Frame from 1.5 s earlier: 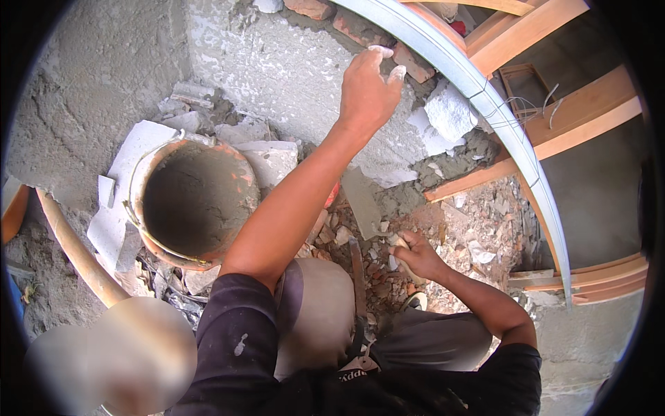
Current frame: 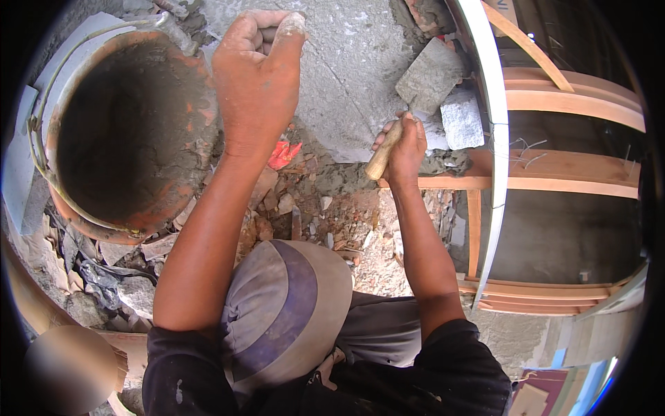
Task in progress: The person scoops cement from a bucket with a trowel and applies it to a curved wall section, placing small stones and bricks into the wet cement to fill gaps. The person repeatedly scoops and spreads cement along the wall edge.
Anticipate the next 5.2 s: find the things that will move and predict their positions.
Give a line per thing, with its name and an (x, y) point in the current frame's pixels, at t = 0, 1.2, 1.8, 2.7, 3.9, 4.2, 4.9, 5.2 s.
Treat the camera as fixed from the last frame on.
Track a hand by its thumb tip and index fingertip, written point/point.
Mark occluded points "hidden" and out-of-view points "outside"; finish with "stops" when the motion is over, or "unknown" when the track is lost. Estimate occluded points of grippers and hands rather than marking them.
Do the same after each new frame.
trowel with wooden handle: (414, 106) (413, 99) (211, 119) (200, 186) (227, 159) (176, 155) (209, 181) (209, 181)
orange cement bucket with wire handle: (130, 135) (130, 135) (130, 135) (150, 130) (143, 134) (134, 139) (118, 133) (131, 135)
left hand: (297, 26)/(293, 24) (290, 25)/(286, 23) (76, 120)/(23, 126) (85, 119)/(86, 121) (64, 146)/(70, 139) (73, 144)/(76, 137) (56, 134)/(49, 142) unknown
right hand: (408, 116)/(397, 116) (416, 108)/(399, 107) (242, 154)/(240, 137) (227, 194)/(217, 192) (268, 185)/(265, 166) (190, 181)/(188, 152) (258, 209)/(264, 190) (294, 174)/(279, 172)

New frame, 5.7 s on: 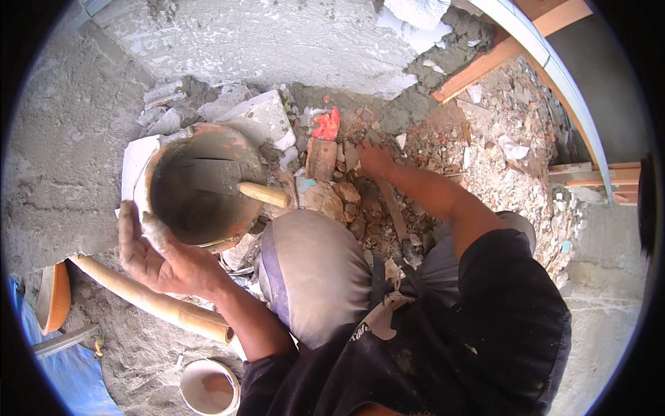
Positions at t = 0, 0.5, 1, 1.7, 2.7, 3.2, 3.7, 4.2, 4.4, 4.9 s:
small pale stone: (353, 156) (365, 158) (299, 97) (133, 16) outside outside outside outside outside outside
left hand: (145, 217)/(127, 211) (198, 128)/(201, 122) (226, 102)/(224, 95) (138, 17)/(138, 15) outside outside outside outside outside outside
right hand: (363, 169)/(360, 146) (375, 171)/(369, 148) (305, 113)/(310, 93) (384, 112)/(382, 98) (432, 155)/(432, 148) (430, 158)/(429, 152) (427, 162)/(425, 155) (426, 162)/(425, 157) (423, 161)/(421, 156) (418, 160)/(418, 155)

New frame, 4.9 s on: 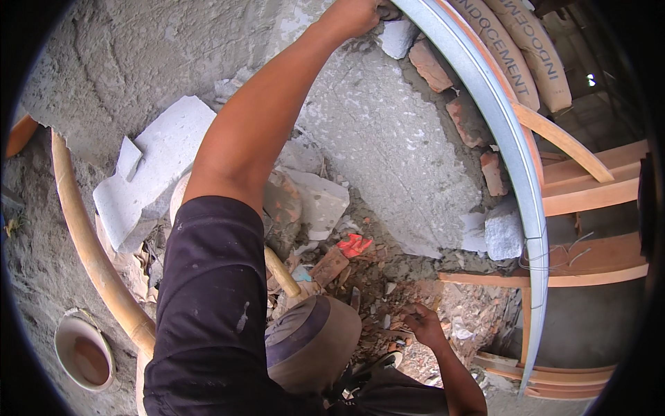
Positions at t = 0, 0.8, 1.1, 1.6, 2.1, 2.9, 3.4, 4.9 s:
trowel with wooden handle: (273, 262) (273, 262) (273, 262) (251, 235) (265, 247) (155, 154) (153, 190) (362, 58)
orange cement bucket with wire handle: (237, 215) (237, 215) (237, 215) (239, 234) (243, 209) (154, 156) (141, 163) (145, 134)
left hand: (388, 11)/(402, 5) (373, 22)/(380, 16) (339, 48)/(331, 32) (193, 237)/(163, 228) (205, 181)/(197, 182) (110, 118)/(107, 117) (102, 123)/(103, 117) (98, 85)/(101, 100)
right hand: (403, 318)/(404, 314) (398, 307)/(398, 298) (370, 284)/(371, 271) (262, 274)/(276, 242) (301, 270)/(306, 241) (183, 185)/(174, 162) (174, 212)/(179, 202) (416, 87)/(369, 87)

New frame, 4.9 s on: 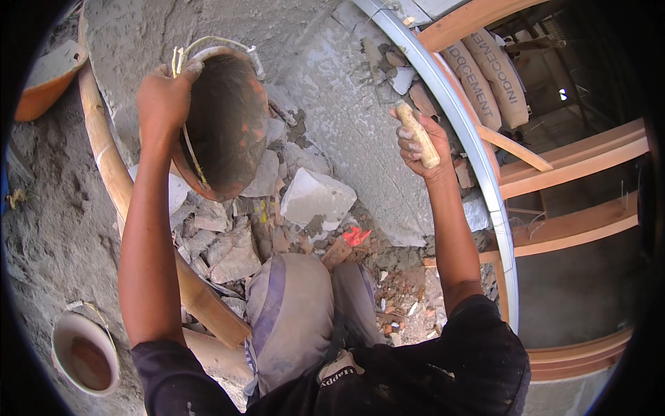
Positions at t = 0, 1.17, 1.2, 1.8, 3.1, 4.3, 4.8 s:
trowel with wooden handle: (393, 99) (242, 147) (241, 141) (205, 166) (392, 101) (279, 168) (203, 163)
orange cement bucket with wire handle: (218, 123) (221, 130) (220, 130) (220, 136) (209, 133) (207, 136) (216, 143)
left hand: (195, 67)/(183, 82) (202, 74)/(187, 85) (203, 75)/(188, 85) (186, 87)/(176, 97) (169, 83)/(161, 87) (182, 82)/(177, 85) (180, 98)/(175, 96)
right hand: (418, 117)/(390, 114) (275, 180)/(271, 161) (271, 173)/(267, 153) (213, 184)/(215, 187) (410, 123)/(388, 117) (314, 206)/(315, 186) (231, 184)/(225, 170)

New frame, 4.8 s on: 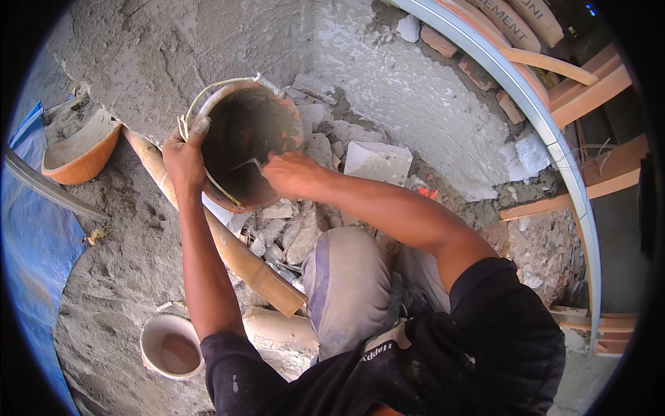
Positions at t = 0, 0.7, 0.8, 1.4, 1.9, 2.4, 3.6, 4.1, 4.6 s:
trowel with wooden handle: (253, 161) (251, 160) (261, 153) (442, 103) (392, 128) (235, 134) (289, 150) (287, 169) (269, 172)
orange cement bucket with wire handle: (247, 144) (258, 135) (257, 137) (251, 138) (246, 141) (242, 147) (251, 141) (254, 142) (262, 142)
left hand: (204, 120)/(203, 119) (220, 107)/(215, 113) (217, 108)/(213, 115) (207, 108)/(207, 110) (198, 114)/(198, 117) (197, 123)/(198, 119) (208, 116)/(206, 121) (214, 112)/(213, 117) (222, 109)/(219, 118)
right hand: (280, 173)/(273, 162) (266, 158)/(256, 164) (286, 153)/(270, 160) (473, 117)/(446, 121) (413, 159)/(403, 145) (259, 169)/(254, 155) (304, 169)/(307, 154) (317, 179)/(311, 161) (270, 170)/(277, 182)

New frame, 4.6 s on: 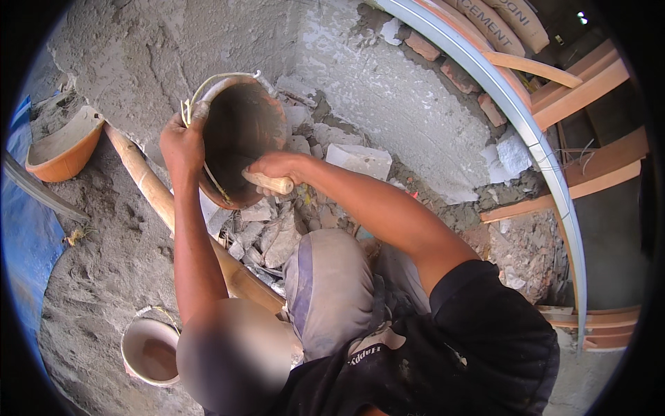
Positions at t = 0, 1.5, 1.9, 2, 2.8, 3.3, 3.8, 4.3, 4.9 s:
trowel with wooden handle: (247, 174) (432, 96) (361, 170) (356, 181) (428, 120) (438, 75) (456, 93) (435, 109) (420, 96)
orange cement bucket with wire handle: (241, 142) (228, 143) (228, 145) (228, 144) (230, 160) (228, 162) (225, 164) (232, 143) (229, 141)
left hand: (203, 109)/(199, 118) (176, 118)/(179, 118) (176, 118)/(180, 119) (176, 119)/(180, 120) (193, 110)/(195, 119) unknown
right hand: (249, 171)/(255, 184) (451, 116)/(437, 109) (407, 196)/(394, 182) (410, 200)/(394, 189) (438, 146)/(440, 145) (445, 86)/(447, 93) (465, 106)/(463, 113) (436, 130)/(439, 134) (432, 111)/(433, 115)

